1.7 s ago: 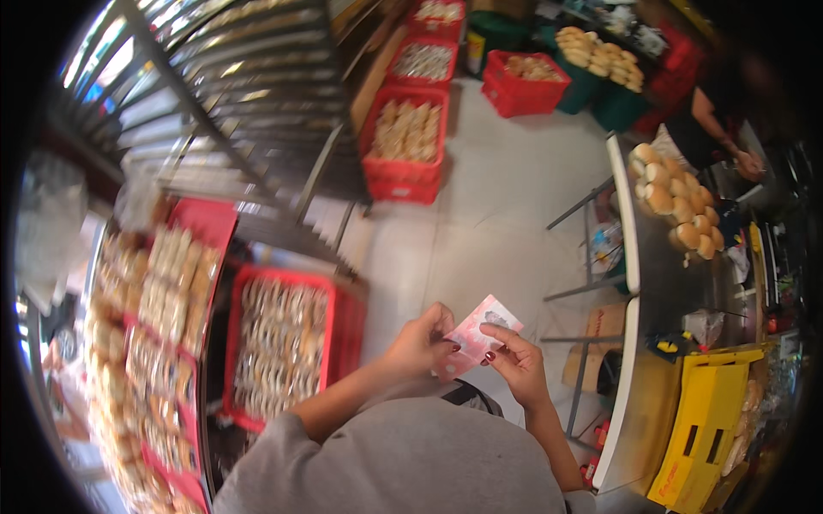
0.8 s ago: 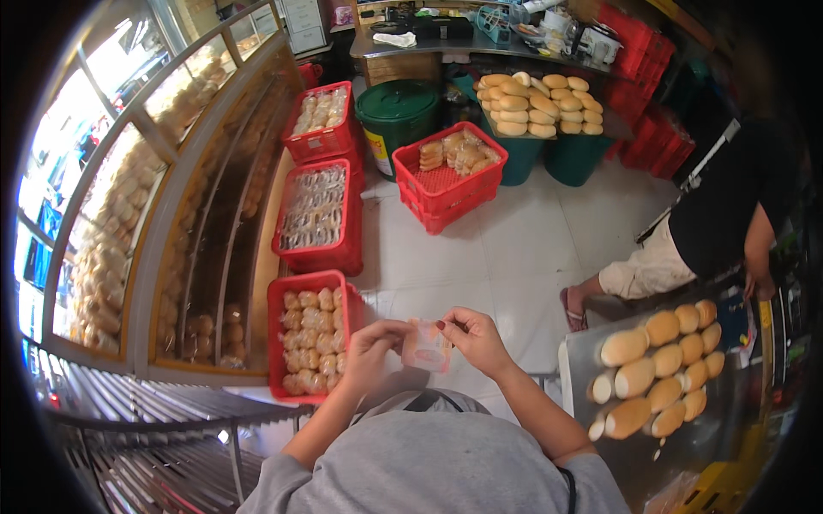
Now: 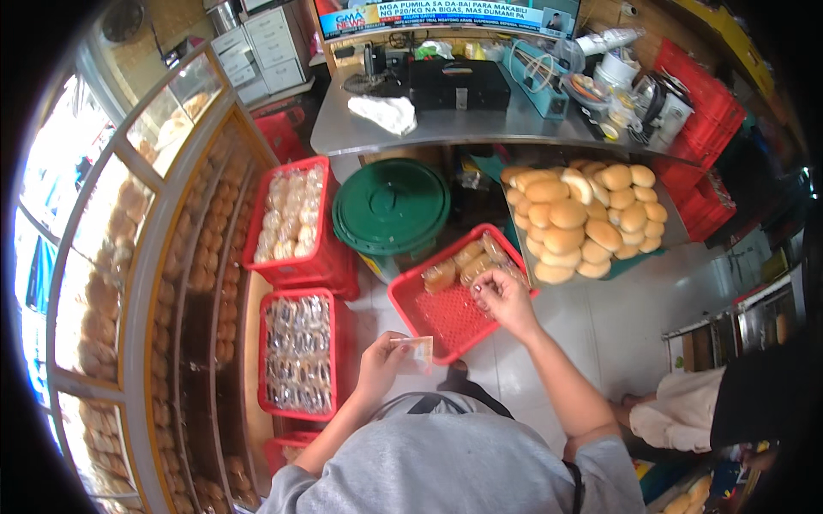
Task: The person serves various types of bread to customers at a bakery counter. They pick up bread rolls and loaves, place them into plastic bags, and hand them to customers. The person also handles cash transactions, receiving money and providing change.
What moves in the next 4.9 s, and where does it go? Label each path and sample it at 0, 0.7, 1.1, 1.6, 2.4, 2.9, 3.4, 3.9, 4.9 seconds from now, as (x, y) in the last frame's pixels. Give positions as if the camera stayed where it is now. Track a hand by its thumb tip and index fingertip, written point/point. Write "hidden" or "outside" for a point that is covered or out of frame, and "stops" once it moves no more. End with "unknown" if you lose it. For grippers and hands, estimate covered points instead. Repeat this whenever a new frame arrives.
pink banknote: (414, 352) (389, 130) (405, 92) (438, 58) (441, 61) (437, 63) (437, 63) (437, 63) hidden
black cash box with hinged lid: (459, 85) (457, 82) (435, 66) (452, 77) (450, 75) (447, 71) (445, 69) (443, 67) (441, 86)
left hand: (405, 347)/(407, 344) (387, 147)/(392, 143) (402, 110)/(407, 103) (436, 71)/(438, 70) (438, 70)/(441, 68) (422, 89)/(423, 91) (422, 86)/(421, 86) (435, 81)/(434, 83) (440, 431)/(440, 427)
right hand: (477, 287)/(475, 285) (470, 110)/(478, 119) (474, 51)/(476, 65) (461, 18)/(470, 12) stops

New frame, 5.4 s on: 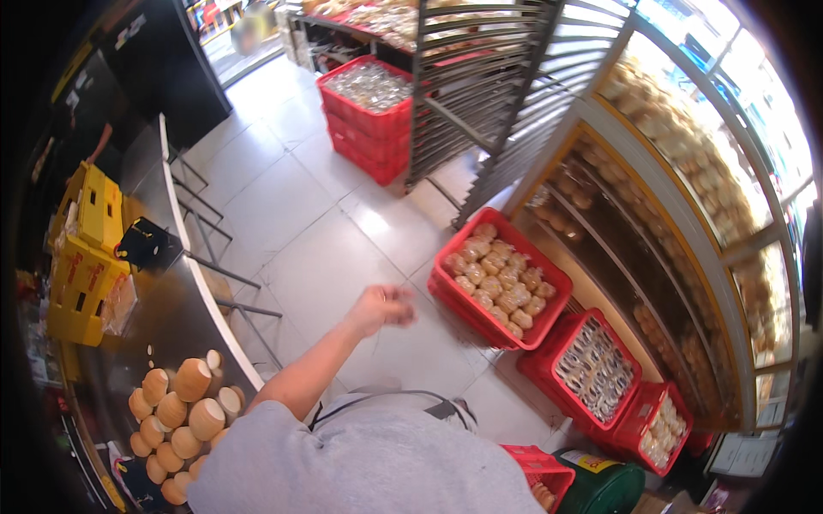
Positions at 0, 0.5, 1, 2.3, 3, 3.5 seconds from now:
left hand: (405, 309)/(413, 297) (250, 139)/(286, 133) (285, 131)/(290, 133) outside outside outside
right hand: (507, 443)/(507, 442) (493, 275)/(496, 280) (376, 145)/(379, 145) (340, 128)/(341, 131) (357, 85)/(359, 89) (325, 108)/(326, 114)

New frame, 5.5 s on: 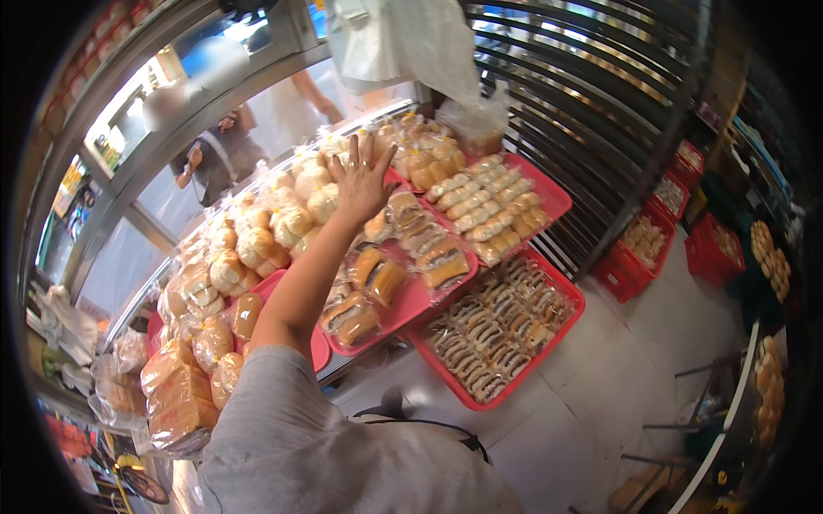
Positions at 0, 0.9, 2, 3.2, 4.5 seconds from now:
left hand: (396, 183)/(394, 146) (185, 116)/(174, 104) (153, 170)/(136, 164) (330, 320)/(335, 290) (251, 501)/(249, 497)
right hand: (515, 488)/(518, 485) (500, 450)/(505, 449) (483, 448)/(487, 443) (405, 287)/(400, 279) (107, 393)/(109, 389)

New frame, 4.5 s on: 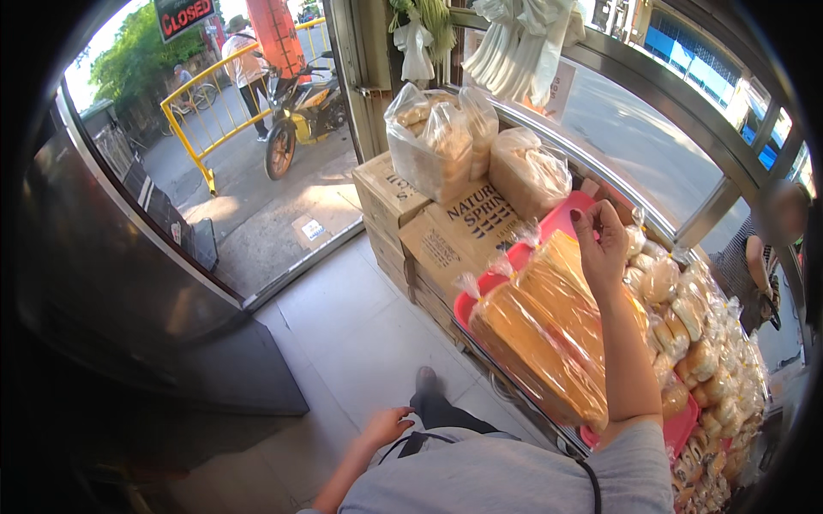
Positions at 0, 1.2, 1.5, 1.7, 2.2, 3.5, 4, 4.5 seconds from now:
translucent white plastic bag: (414, 54) (403, 45) (394, 38) (396, 37) (430, 90) outside outside outside
left hand: (413, 422)/(412, 409) (382, 101)/(385, 94) (409, 77)/(406, 70) (417, 78)/(411, 69) (416, 154)/(428, 140) (654, 510)/(666, 502) outside outside
right hand: (572, 214)/(585, 223) (428, 80)/(432, 79) (408, 68)/(411, 69) (411, 65)/(412, 66) (420, 132)/(423, 106) outside outside outside

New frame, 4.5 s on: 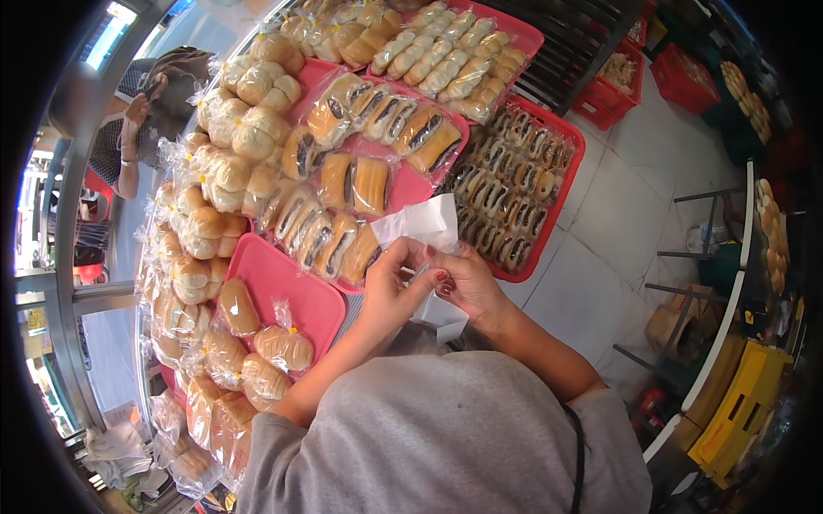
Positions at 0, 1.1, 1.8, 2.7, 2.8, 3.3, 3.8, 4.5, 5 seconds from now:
translucent white plastic bag: (422, 238) (362, 231) (401, 248) (370, 176) (344, 176) (386, 216) (333, 164) (216, 204) (188, 184)
wrapped dark-filled bread slices: (316, 235) (316, 235) (316, 235) (268, 223) (322, 246) (321, 214) (321, 179) (236, 193) (186, 205)
left hand: (436, 265)/(426, 262) (361, 262)/(361, 255) (373, 256)/(367, 224) (272, 237)/(270, 174) (313, 274)/(337, 188) (424, 226)/(429, 209) (331, 238)/(318, 207) (282, 179)/(279, 163) (160, 232)/(153, 230)
right hand: (431, 246)/(425, 241) (375, 261)/(368, 260) (441, 229)/(424, 218) (435, 172)/(413, 136) (403, 202)/(366, 165) (358, 233)/(321, 204) (355, 102)/(330, 80) (184, 186)/(163, 158) (218, 64)/(197, 65)

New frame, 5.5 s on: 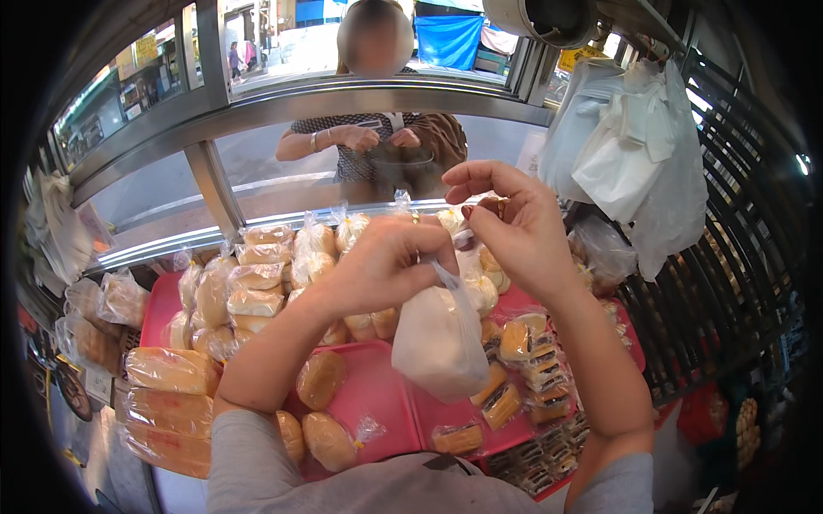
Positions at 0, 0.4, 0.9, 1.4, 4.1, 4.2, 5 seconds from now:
translucent white plastic bag: (440, 337) (325, 202) (289, 91) (319, 58) hidden hidden hidden
wrapped dark-filled bread slices: (440, 353) (339, 242) (291, 120) (314, 75) hidden hidden hidden
single silver and gold coin: hidden hidden hidden (423, 156) outside outside (681, 503)
left hand: (441, 275)/(447, 272) (330, 82)/(332, 76) outside outside outside outside (687, 490)/(689, 488)
right hand: (476, 214)/(449, 181) (450, 153)/(443, 145) (458, 108)/(428, 110) (448, 139)/(421, 131) outside outside (687, 501)/(684, 498)

